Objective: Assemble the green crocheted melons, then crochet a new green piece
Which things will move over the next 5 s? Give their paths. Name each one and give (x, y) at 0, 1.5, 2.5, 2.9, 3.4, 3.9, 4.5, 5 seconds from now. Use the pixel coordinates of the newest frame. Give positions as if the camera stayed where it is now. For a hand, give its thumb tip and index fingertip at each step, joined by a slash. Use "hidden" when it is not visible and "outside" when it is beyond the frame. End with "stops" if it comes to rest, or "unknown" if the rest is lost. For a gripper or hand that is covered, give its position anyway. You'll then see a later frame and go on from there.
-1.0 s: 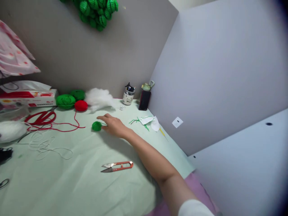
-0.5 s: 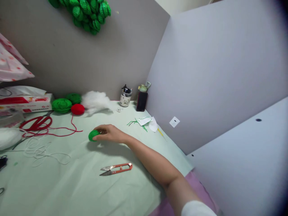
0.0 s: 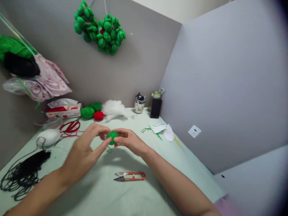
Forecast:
small green yarn ball: (112, 137) (120, 129) (110, 144) (112, 142) (120, 131) (108, 141) (116, 135) (112, 138)
loose green yarn: hidden (105, 152) (101, 153) (105, 153) (118, 169) (113, 170) stops
left hand: (109, 138)/(110, 132) (102, 147)/(105, 146) (105, 149)/(107, 148) (106, 150)/(109, 150) (114, 154)/(117, 148) (104, 145)/(107, 144) (110, 152)/(113, 154) (109, 146)/(107, 147)
right hand: (112, 140)/(111, 134) (122, 124)/(119, 124) (110, 142)/(110, 138) (113, 137)/(113, 137) (122, 125)/(122, 128) (109, 137)/(113, 136) (116, 129)/(117, 134) (115, 133)/(115, 130)

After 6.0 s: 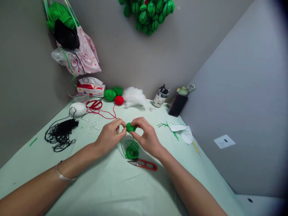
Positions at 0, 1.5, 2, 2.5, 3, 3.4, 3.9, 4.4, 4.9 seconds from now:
small green yarn ball: (130, 127) (126, 110) stops
loose green yarn: (132, 150) (121, 132) (133, 133) (133, 129) (131, 130) (133, 130) (134, 130) (138, 131) (135, 131)
left hand: (126, 130)/(125, 129) (122, 120)/(123, 122) (120, 124)/(121, 127) (125, 127)/(123, 129) (131, 136)/(128, 139) (131, 139)/(129, 142) (132, 126)/(130, 125) (133, 136)/(134, 138) (127, 134)/(130, 135)
right hand: (132, 131)/(131, 128) (122, 142)/(122, 135) (139, 112)/(138, 114) (150, 114)/(146, 114) (129, 123)/(130, 119) (141, 117)/(142, 119) (150, 122)/(150, 122) (131, 150)/(132, 149) (132, 146)/(131, 146)

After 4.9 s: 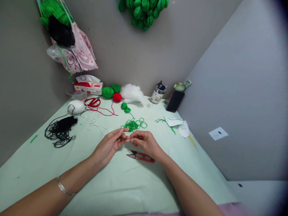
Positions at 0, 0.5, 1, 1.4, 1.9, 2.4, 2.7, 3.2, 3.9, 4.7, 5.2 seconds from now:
orange thread snips: (141, 157) (141, 157) (141, 157) (146, 151) (161, 151) stops
yellow crochet hook: (192, 141) (192, 141) (192, 141) (192, 141) (190, 138) (209, 140) (179, 133) (129, 138) (141, 131) (139, 135) (141, 135)
left hand: (125, 129)/(128, 130) (122, 129)/(123, 129) (118, 126)/(119, 129) (119, 127)/(120, 128) (121, 129)/(123, 130) (122, 130)/(124, 131) (121, 127)/(123, 128) (116, 125)/(119, 128) (128, 138)/(131, 140) (132, 139)/(132, 139) (133, 139)/(133, 142)
right hand: (130, 139)/(129, 140) (139, 129)/(139, 132) (126, 149)/(125, 152) (151, 154)/(149, 152) (196, 142)/(193, 140) (215, 145)/(214, 150) (171, 134)/(171, 137) (124, 143)/(128, 149) (136, 135)/(135, 137) (132, 139)/(133, 141) (132, 137)/(134, 140)

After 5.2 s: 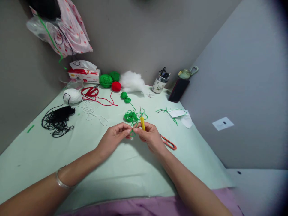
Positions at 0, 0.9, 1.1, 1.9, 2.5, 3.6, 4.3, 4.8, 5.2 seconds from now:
yellow crochet hook: (143, 124) (148, 122) (148, 119) (158, 124) (141, 126) (156, 122) (147, 147) (148, 139) (154, 123)
left hand: (134, 129)/(133, 132) (135, 132)/(133, 134) (135, 131)/(133, 132) (130, 124)/(128, 120) (132, 127)/(132, 126) (132, 128)/(131, 131) stops
right hand: (133, 127)/(135, 130) (137, 124)/(140, 126) (140, 120)/(139, 125) (145, 122)/(141, 125) (131, 130)/(134, 134) (154, 118)/(144, 125) (139, 138)/(134, 135) (140, 135)/(131, 132) (148, 122)/(141, 127)

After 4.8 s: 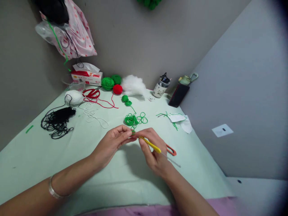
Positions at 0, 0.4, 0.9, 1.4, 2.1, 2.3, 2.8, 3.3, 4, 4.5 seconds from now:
loose green yarn: (132, 122) (132, 122) (132, 122) (135, 124) (141, 133) (139, 131) (135, 127) stops
yellow crochet hook: (152, 146) (157, 129) (156, 135) (163, 137) (165, 149) (174, 148) (175, 152) (175, 154) (180, 154) (181, 157)
left hand: (134, 130)/(132, 136) (134, 130)/(133, 135) (137, 133)/(138, 138) (143, 148)/(137, 151) (129, 110)/(133, 146) (146, 146)/(151, 150) (150, 152)/(149, 130) (148, 147)/(148, 130) (146, 146)/(148, 134) (148, 148)/(150, 137)
right hand: (141, 140)/(133, 137) (150, 127)/(143, 132) (143, 134)/(140, 133) (154, 136)/(149, 136) (155, 154)/(149, 156) (161, 149)/(156, 149) (159, 149)/(154, 149) (158, 149)/(154, 149) (167, 149)/(162, 149) (161, 150)/(156, 148)

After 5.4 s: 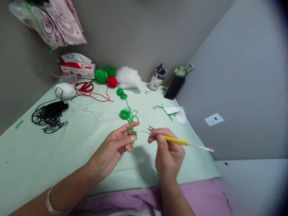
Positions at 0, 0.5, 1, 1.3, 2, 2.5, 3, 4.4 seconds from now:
yellow crochet hook: (175, 140) (172, 142) (171, 142) (170, 141) (169, 147) (165, 143) (171, 137) (163, 136)
left hand: (139, 135)/(140, 123) (139, 133)/(138, 130) (138, 134)/(139, 133) (138, 134)/(139, 133) (138, 134)/(139, 133) (143, 139)/(137, 116) (139, 134)/(141, 123) (142, 138)/(143, 127)
right hand: (159, 134)/(155, 133) (155, 137)/(150, 136) (154, 136)/(149, 135) (153, 136)/(148, 135) (149, 141)/(145, 138) (148, 139)/(143, 138) (160, 134)/(154, 135) (149, 135)/(146, 133)

